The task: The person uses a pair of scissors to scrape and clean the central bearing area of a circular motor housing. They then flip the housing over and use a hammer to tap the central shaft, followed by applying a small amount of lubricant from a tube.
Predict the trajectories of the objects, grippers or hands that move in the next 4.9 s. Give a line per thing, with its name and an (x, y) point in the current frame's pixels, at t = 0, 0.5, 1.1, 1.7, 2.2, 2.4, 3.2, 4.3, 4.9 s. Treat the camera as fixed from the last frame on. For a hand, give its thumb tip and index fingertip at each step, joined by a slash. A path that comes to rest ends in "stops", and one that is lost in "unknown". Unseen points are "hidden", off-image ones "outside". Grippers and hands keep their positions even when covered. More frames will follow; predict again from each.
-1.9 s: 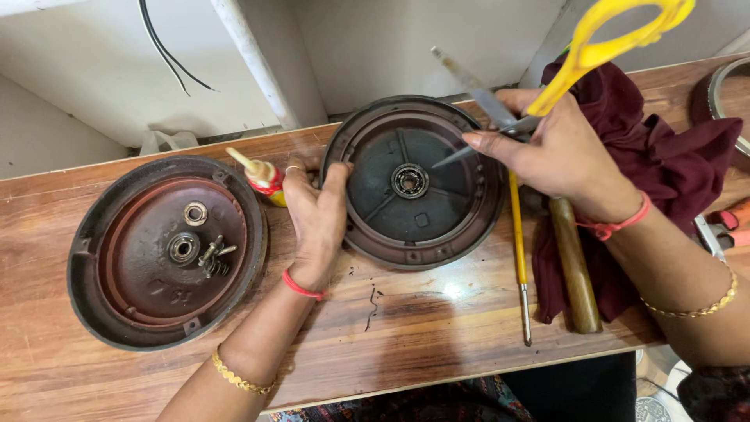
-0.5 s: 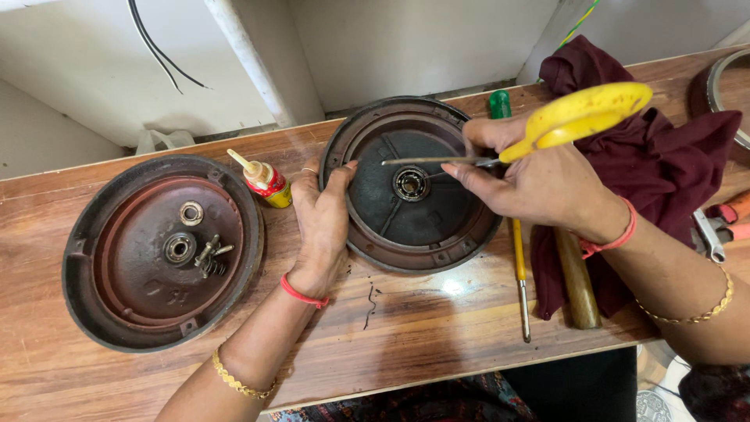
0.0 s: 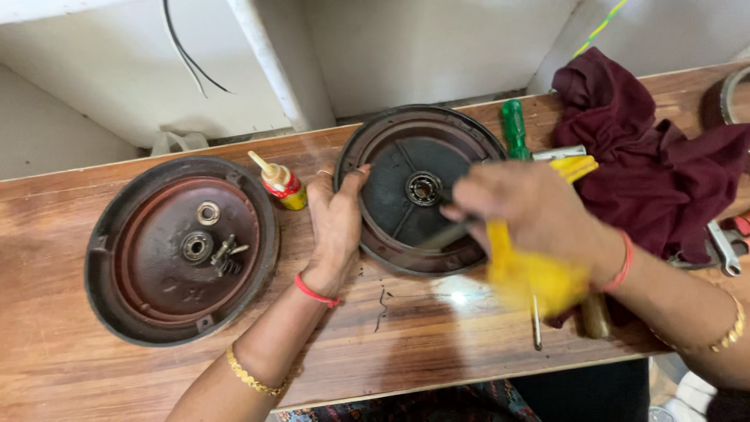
yellow-handled scissors: (495, 229) (484, 244) (489, 245) (491, 241) (490, 238) (504, 227) (487, 248) (501, 241) (507, 231)
right hand: (457, 220)/(475, 207) (473, 243)/(465, 231) (479, 258)/(464, 230) (482, 256)/(464, 224) (479, 249)/(467, 223) (478, 233)/(481, 213) (462, 240)/(480, 237) (486, 258)/(482, 229) (484, 235)/(494, 216)

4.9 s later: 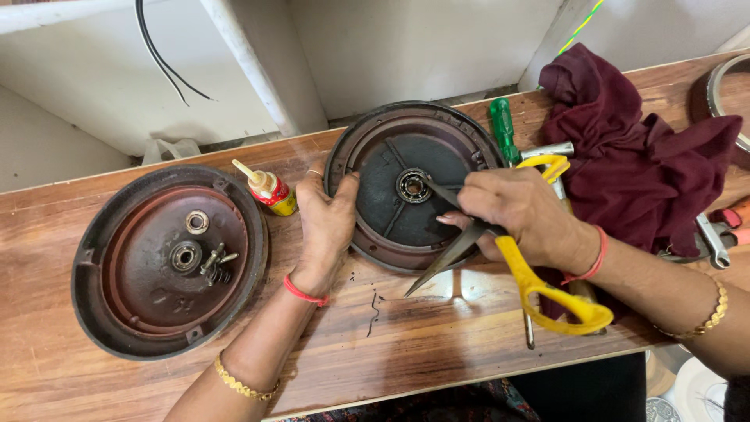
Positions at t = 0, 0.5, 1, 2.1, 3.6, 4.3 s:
yellow-handled scissors: (497, 232) (482, 249) (510, 234) (542, 225) stops
left hand: (355, 174)/(352, 159) (354, 174)/(350, 164) (354, 171)/(350, 164) (360, 167)/(358, 165) (372, 177)/(362, 150) (366, 173)/(345, 151)
right hand: (475, 237)/(483, 218) (456, 242)/(466, 237) (476, 223)/(498, 218) (436, 180)/(438, 161) (504, 188)/(450, 161) (472, 220)/(418, 195)

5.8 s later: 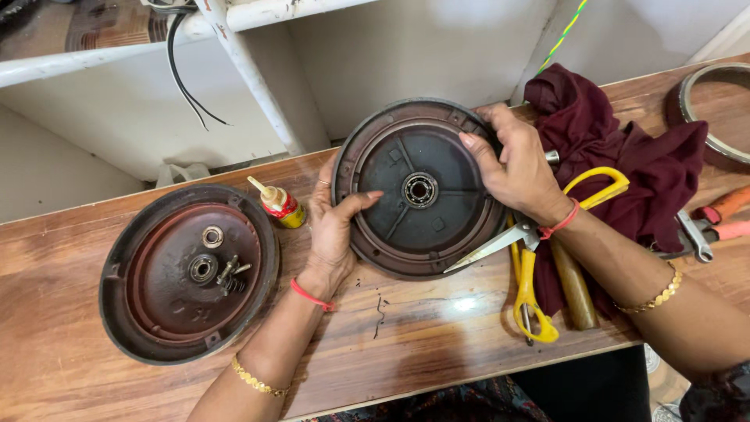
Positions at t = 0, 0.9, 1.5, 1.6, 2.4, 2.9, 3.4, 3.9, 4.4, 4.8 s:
yellow-handled scissors: (525, 232) (525, 232) (525, 232) (525, 232) (524, 215) (640, 196) (667, 181) (674, 192) (673, 201) (673, 201)
round motor housing cover with central bearing: (420, 190) (424, 190) (421, 192) (417, 191) (403, 169) (447, 205) (433, 217) stops
screwdriver with green handle and yellow shaft: (513, 240) (513, 240) (513, 240) (513, 240) (513, 240) (513, 240) (513, 240) (513, 240) (513, 234) (523, 165)
left hand: (370, 200)/(353, 155) (359, 212)/(371, 210) (361, 223)/(364, 200) (360, 217)/(362, 206) (357, 209)/(350, 146) (454, 263)/(464, 230) (460, 289)/(470, 255) (461, 301)/(468, 259) (462, 293)/(461, 265) (473, 303)/(461, 267)
right hand: (466, 138)/(474, 117) (473, 133)/(480, 111) (478, 125)/(484, 114) (493, 110)/(504, 113) (485, 246)/(507, 180) (610, 218)/(640, 148) (634, 188)/(701, 168) (585, 180)/(612, 152) (482, 142)/(507, 128) (515, 65)/(531, 44)

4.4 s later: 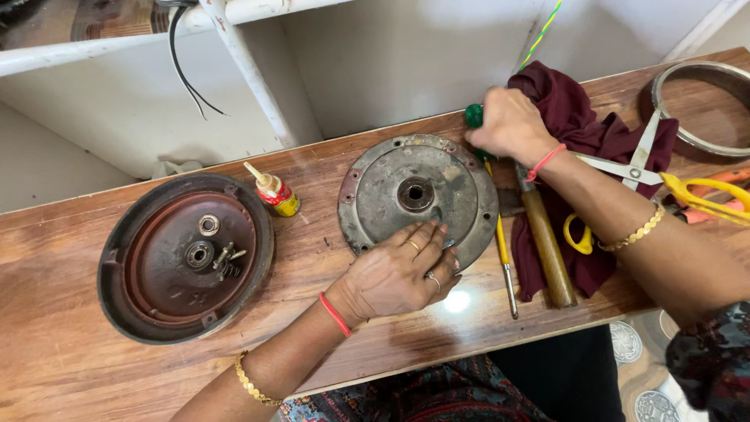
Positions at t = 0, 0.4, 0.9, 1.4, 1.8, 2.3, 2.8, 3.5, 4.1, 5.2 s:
screwdriver with green handle and yellow shaft: (498, 223) (504, 153) (414, 152) (444, 202) (462, 219) (509, 154) (500, 246) stops
hammer with wooden handle: (539, 223) (539, 223) (539, 223) (539, 224) (557, 223) (519, 204) (505, 197) (513, 198) (507, 201) (526, 157)
left hand: (449, 278)/(448, 251) (460, 287)/(448, 253) (431, 207)/(435, 195) (434, 230)/(433, 208) (456, 234)/(457, 205) (487, 269)/(487, 258) (423, 230)/(384, 169) (422, 225)/(399, 174) (421, 226)/(398, 174) (422, 220)/(411, 191)
right hand: (469, 137)/(494, 124) (498, 61)/(513, 41) (404, 71)/(395, 47) (512, 230)/(527, 199) (529, 200)/(540, 179) (481, 209)/(469, 173) (468, 208)/(444, 180) (468, 206)/(453, 179) (466, 209)/(452, 184) (482, 146)/(481, 130)

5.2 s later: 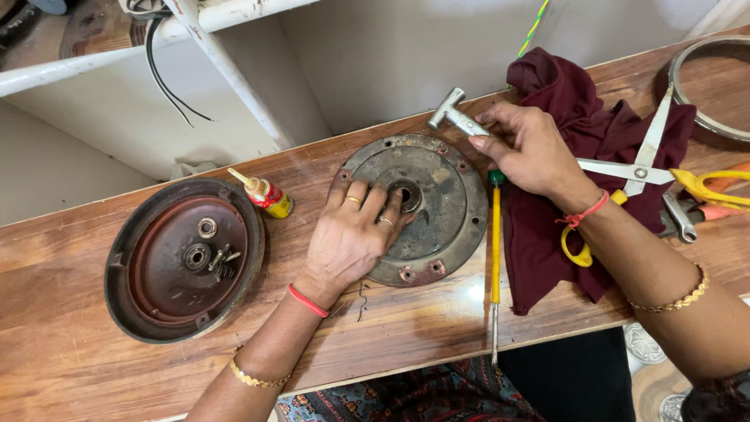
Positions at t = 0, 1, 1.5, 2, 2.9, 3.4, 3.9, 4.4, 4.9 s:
round motor housing cover with central bearing: (408, 209) (396, 210) (397, 211) (397, 211) (396, 215) (396, 213) (394, 211) (393, 214) (388, 216)
hammer with wooden handle: (516, 152) (502, 151) (499, 153) (506, 154) (502, 157) (503, 157) (501, 155) (497, 161) (514, 157)
left hand: (407, 221)/(396, 191) (408, 223)/(399, 195) (399, 222)/(398, 201) (410, 228)/(397, 199) (411, 222)/(399, 203) (414, 222)/(397, 197) (426, 235)/(398, 198) (419, 223)/(403, 199) (389, 208)/(372, 204)
right hand: (475, 140)/(475, 123) (470, 141)/(472, 127) (469, 145)/(471, 130) (473, 145)/(475, 131) (471, 148)/(473, 132) (471, 149)/(473, 133) (469, 147)/(472, 131) (465, 153)/(470, 137) (478, 146)/(489, 130)

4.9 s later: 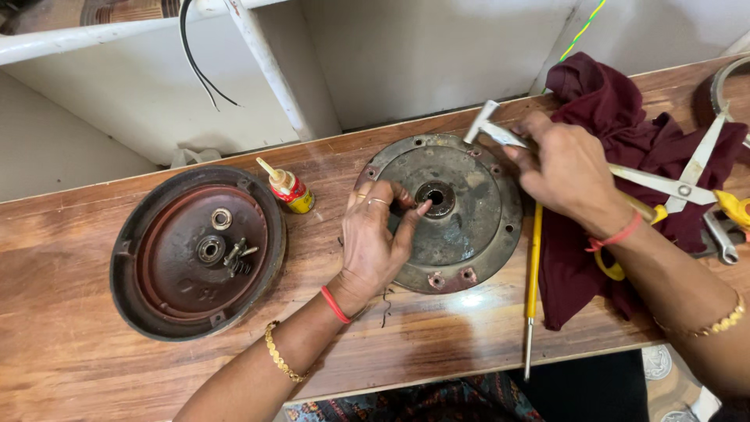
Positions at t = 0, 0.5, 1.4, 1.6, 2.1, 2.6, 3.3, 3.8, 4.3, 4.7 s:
yellow-handled scissors: (684, 191) (684, 191) (684, 191) (684, 191) (684, 191) (682, 190) outside (514, 209) (509, 221) (513, 184)
hammer with wooden handle: (551, 164) (568, 172) (563, 179) stops
left hand: (418, 209)/(402, 203) (412, 208)/(402, 198) (389, 166)/(380, 172) (450, 127)/(437, 136) (442, 147)/(417, 111) (415, 167)/(409, 146) (418, 168)/(409, 147) (416, 168)/(408, 149) (420, 168)/(409, 148) (420, 168)/(414, 145)
right hand: (510, 151)/(522, 135) (520, 167)/(538, 140) (459, 200)/(444, 182) (453, 198)/(445, 177) (567, 163)/(567, 136) (683, 229)/(659, 174) (727, 204)/(686, 129) (500, 205)/(510, 185) (499, 210)/(500, 190) (494, 189)/(481, 163)

